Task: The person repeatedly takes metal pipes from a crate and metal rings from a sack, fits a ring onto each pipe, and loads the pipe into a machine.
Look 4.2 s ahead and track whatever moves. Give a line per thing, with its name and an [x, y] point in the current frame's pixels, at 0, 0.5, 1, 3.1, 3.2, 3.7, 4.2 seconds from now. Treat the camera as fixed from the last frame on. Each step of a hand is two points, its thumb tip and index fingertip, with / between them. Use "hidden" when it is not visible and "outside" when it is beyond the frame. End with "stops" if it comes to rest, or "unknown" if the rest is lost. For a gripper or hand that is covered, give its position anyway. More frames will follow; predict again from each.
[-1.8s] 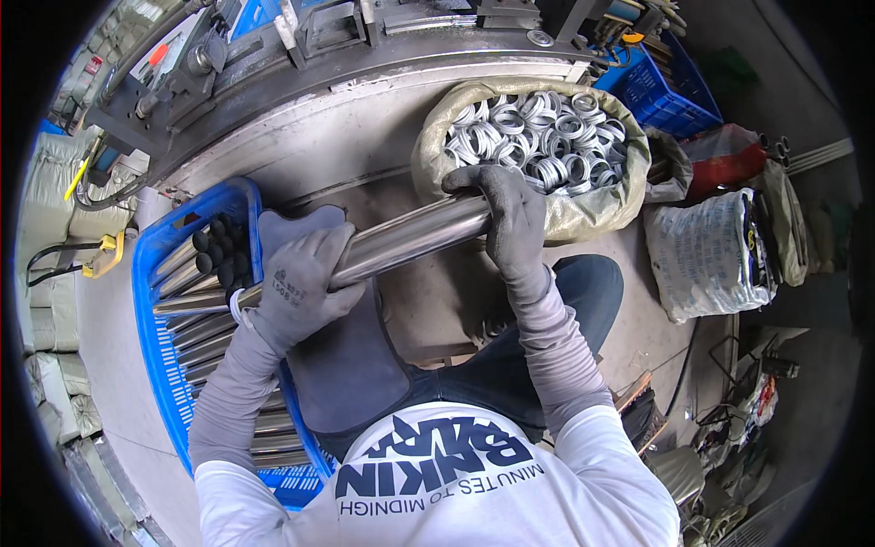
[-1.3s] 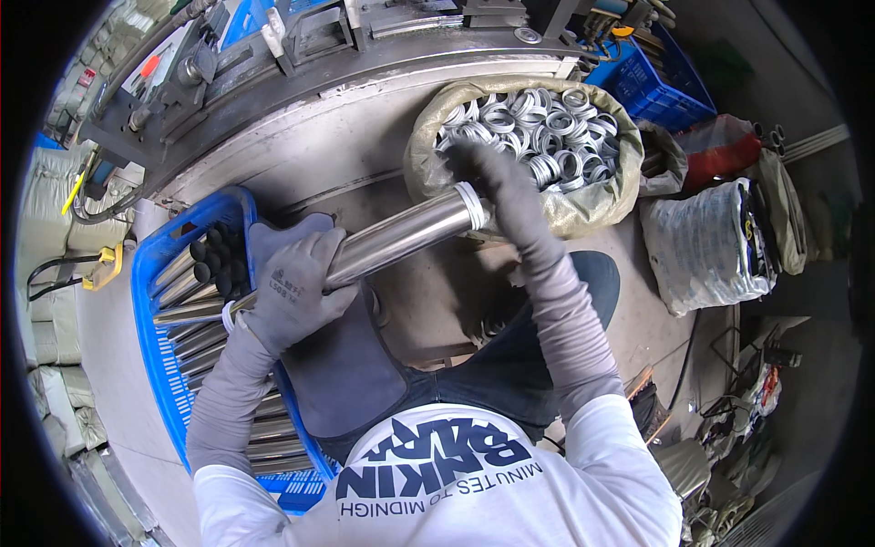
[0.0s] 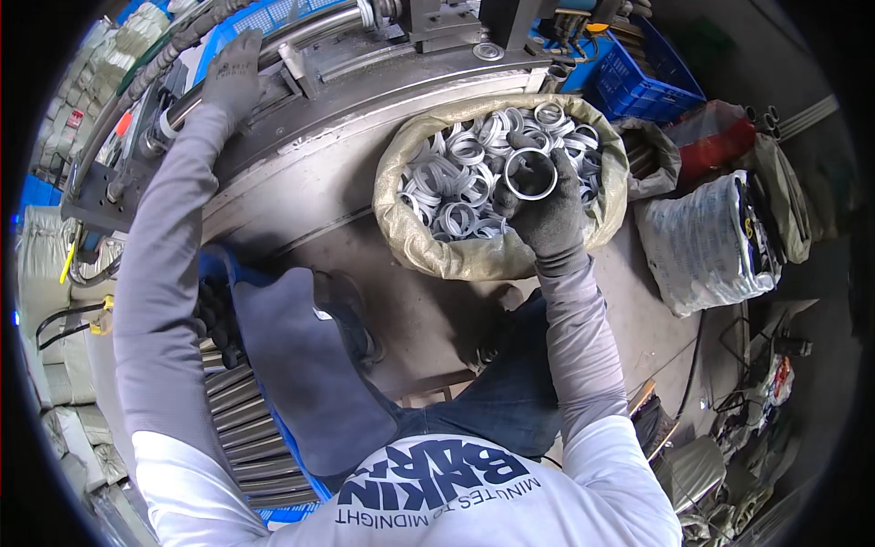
shiny steel pipe: [253, 57] [232, 82] stops
shiny steel pipe: hidden [195, 366] [194, 351] [153, 309] [211, 248] [324, 320] [323, 327]
silver metal ring: [165, 126] hidden hidden [152, 150] stops
silver metal ring: [530, 174] [530, 182] [442, 249] [291, 307] [277, 322] [224, 387] [223, 386]
silver metal ring: hidden hidden hidden hidden hidden [430, 235] [430, 272]
left hand: [256, 71]/[255, 30] [211, 359]/[198, 333] [208, 354]/[191, 338] [184, 325]/[163, 292] [245, 327]/[229, 289] [348, 326]/[331, 298] [349, 331]/[332, 305]
right hand: [559, 150]/[507, 139] [548, 174]/[534, 144] [442, 236]/[437, 214] [424, 219]/[431, 186] [443, 218]/[457, 185] [442, 225]/[432, 219] [430, 251]/[403, 248]

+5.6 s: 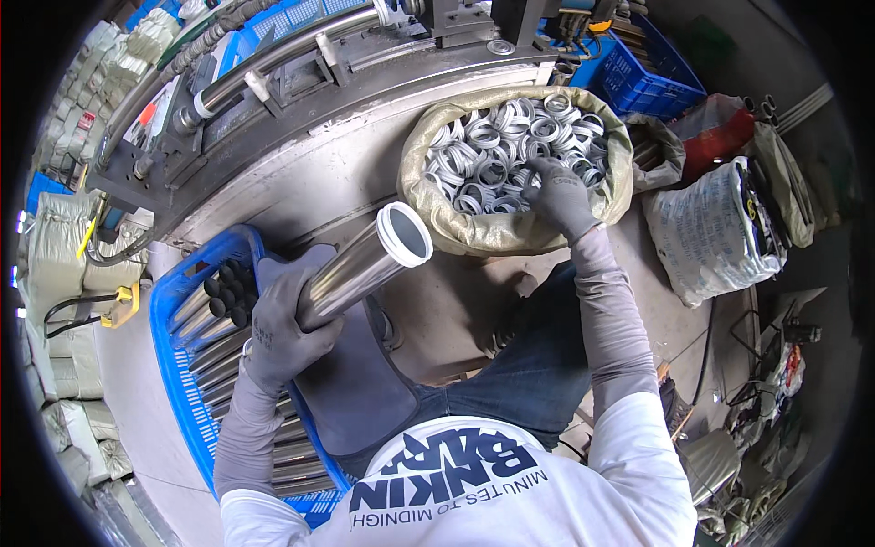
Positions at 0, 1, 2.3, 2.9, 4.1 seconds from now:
shiny steel pipe: [321, 298] [277, 59] [284, 52] stops
shiny steel pipe: hidden hidden [206, 321] [323, 325] [193, 187]
silver metal ring: [250, 356] [175, 130] [201, 106] stops
silver metal ring: [405, 234] [398, 10] [384, 11] stops
silver metal ring: hidden [522, 191] [503, 215] [407, 267] [296, 295]
left hand: [334, 318]/[316, 271] [300, 66]/[299, 29] [220, 318]/[208, 302] [375, 320]/[360, 275] [274, 239]/[249, 211]
right hand: [527, 191]/[528, 168] [538, 179]/[519, 172] [507, 197]/[482, 181] [410, 241]/[386, 246] [470, 160]/[502, 143]

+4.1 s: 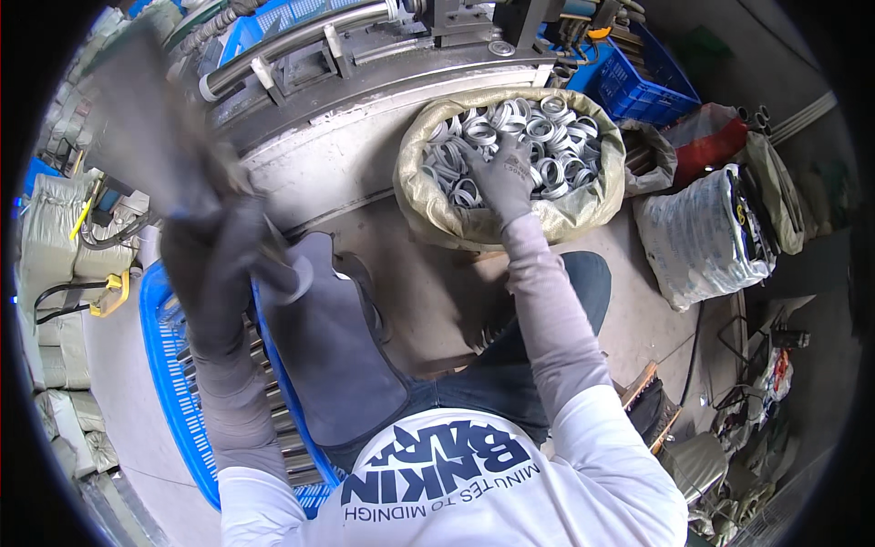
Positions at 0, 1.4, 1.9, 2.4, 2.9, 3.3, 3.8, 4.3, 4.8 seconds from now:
shiny steel pipe: [191, 171] [344, 274] [322, 279] [323, 276] [330, 272] [284, 110] [276, 40] [272, 53] [272, 53]
shiny steel pipe: hidden hidden hidden hidden hidden hidden hidden [179, 311] [203, 296]
silver metal ring: [288, 280] [238, 329] [228, 350] [228, 344] [236, 332] [173, 179] [184, 98] hidden hidden
silver metal ring: hidden [450, 228] [418, 215] [416, 215] [425, 216] [419, 63] [384, 7] [370, 7] hidden
silver metal ring: hidden hidden hidden hidden [525, 167] [514, 191] [503, 186] [509, 184] [459, 213]
left hand: [269, 224]/[245, 197] [365, 289]/[348, 259] [330, 304]/[316, 257] [328, 306]/[314, 258] [329, 307]/[317, 256] [299, 136]/[291, 90] [286, 54]/[284, 27] [215, 296]/[211, 267] [220, 304]/[211, 279]
right hand: [461, 156]/[492, 140] [449, 204]/[428, 204] [529, 175]/[527, 160] [537, 186]/[539, 178] [555, 159]/[522, 136] [535, 179]/[513, 170] [524, 175]/[497, 168] [516, 178]/[505, 154] [471, 180]/[435, 187]

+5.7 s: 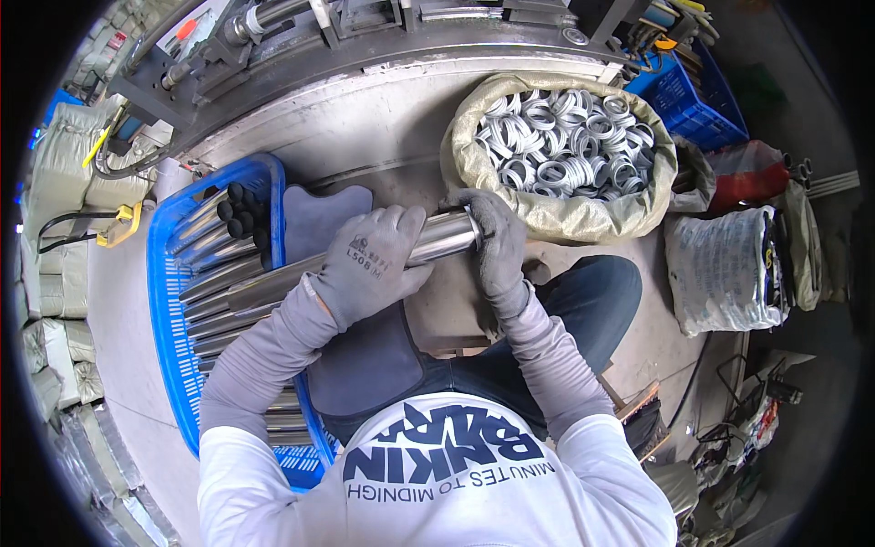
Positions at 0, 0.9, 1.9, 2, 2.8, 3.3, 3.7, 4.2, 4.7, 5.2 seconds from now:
shiny steel pipe: [362, 260] [320, 181] [393, 237] [393, 237] [378, 228] [364, 230] [367, 232] [370, 233] [372, 225] [345, 21]
silver metal ring: [473, 227] [504, 195] [257, 285] [258, 285] [249, 286] [241, 288] [243, 288] [246, 290] [243, 283] [199, 62]
silver metal ring: hidden hidden [522, 203] [522, 203] [501, 186] [488, 182] [491, 185] [492, 191] [500, 187] [501, 8]
left hand: [424, 267]/[419, 219] [264, 179]/[285, 133] [407, 249]/[401, 211] [408, 252]/[402, 213] [380, 255]/[370, 207] [375, 254]/[360, 211] [371, 260]/[360, 211] [374, 257]/[363, 213] [374, 253]/[366, 202] [352, 42]/outside
right hand: [485, 204]/[455, 203] [495, 172]/[488, 153] [536, 193]/[506, 173] [542, 178]/[500, 172] [513, 154]/[508, 141] [554, 136]/[554, 116] [555, 180]/[565, 139] [602, 162]/[572, 150] [561, 182]/[563, 167] [544, 196]/[559, 159]

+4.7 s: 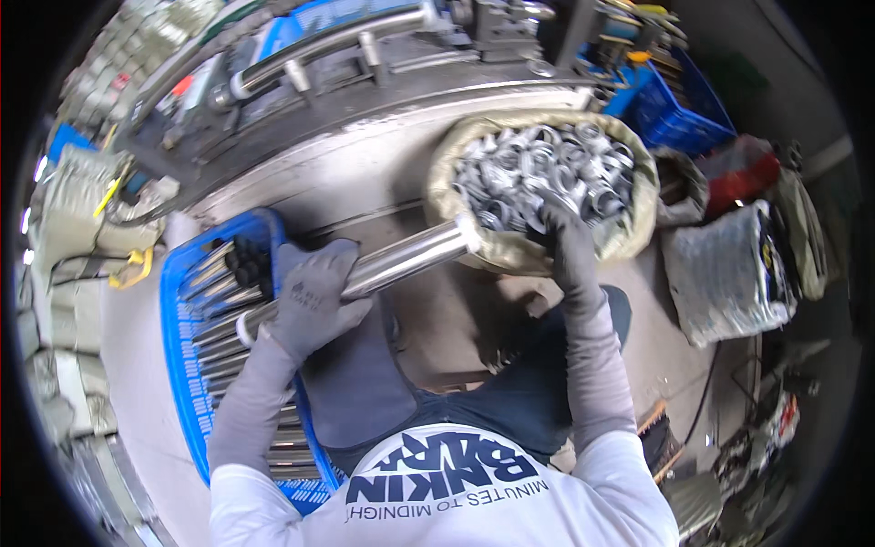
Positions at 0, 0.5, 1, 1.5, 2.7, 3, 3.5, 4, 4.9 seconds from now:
shiny steel pipe: [355, 278] [316, 92] [338, 47] [331, 47] stops
shiny steel pipe: hidden hidden hidden [227, 327] [364, 285] [367, 288] [358, 292] [302, 252] [378, 273]
silver metal ring: [246, 330] [193, 143] [238, 89] hidden [241, 91] stops
silver metal ring: [468, 234] [453, 61] [446, 19] [431, 22] [431, 22] [431, 22] [431, 22] [431, 22] hidden
silver metal ring: [537, 216] [537, 221] [529, 224] [542, 215] [470, 254] [471, 260] [464, 262] [468, 244] [260, 321]
left hand: [363, 301]/[352, 256] [328, 108]/[323, 62] [346, 55]/[348, 36] [245, 331]/[240, 306] [366, 306]/[364, 253] [396, 311]/[385, 256] [404, 308]/[392, 253] [303, 262]/[294, 224] [392, 292]/[386, 249]
right hand: [537, 219]/[540, 203] [522, 234]/[533, 196] [534, 221]/[527, 194] [533, 224]/[532, 188] [470, 234]/[451, 229] [475, 239]/[452, 236] [474, 236]/[452, 237] [482, 207]/[447, 210] [490, 251]/[485, 212]

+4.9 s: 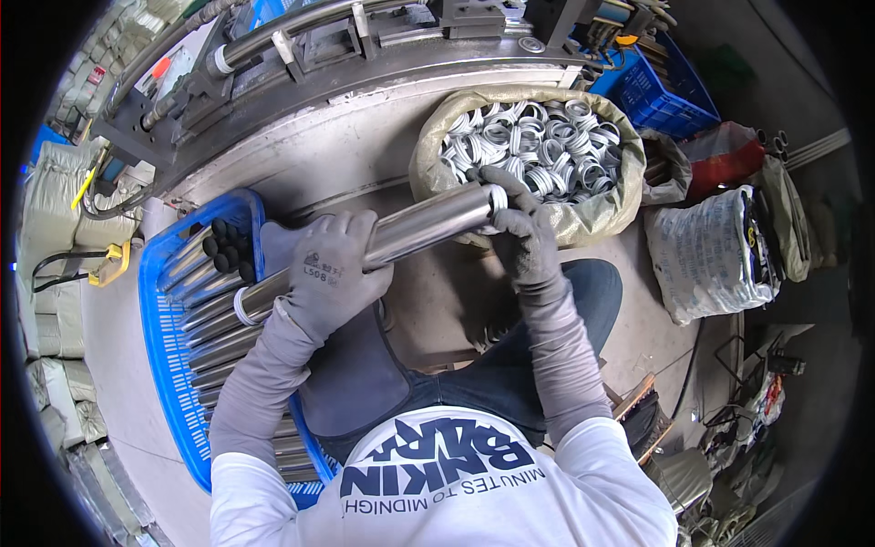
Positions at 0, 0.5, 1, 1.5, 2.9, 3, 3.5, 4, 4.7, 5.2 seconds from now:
shiny steel pipe: [366, 248] [365, 258] [345, 251] [339, 259] [311, 19] stops
shiny steel pipe: hidden hidden hidden hidden hidden hidden [233, 351] [222, 312] [341, 273] [322, 256]
silver metal ring: [243, 306] [243, 309] [232, 318] [229, 322] [210, 84] [211, 75] [215, 70] [219, 63] stops
silver metal ring: [495, 204] [483, 213] [457, 196] [449, 204] outside stops
silver metal ring: hidden hidden hidden hidden [555, 191] [550, 193] [562, 187] [496, 207] [460, 234] [456, 235]
left hand: [380, 267]/[374, 223] [389, 273]/[379, 226] [356, 272]/[346, 226] [343, 280]/[337, 232] [319, 29]/[323, 2] [310, 38]/[314, 7] [242, 351]/[235, 321] [239, 316]/[226, 289] [389, 277]/[367, 253] [402, 308]/[393, 264]
right hand: [482, 221]/[475, 182] [492, 194]/[464, 193] [511, 169]/[520, 158] [520, 189]/[534, 167] [565, 184]/[551, 163] [560, 184]/[546, 164] [543, 194]/[552, 161] [495, 198]/[478, 179] [464, 211]/[444, 208] [445, 229]/[444, 211]

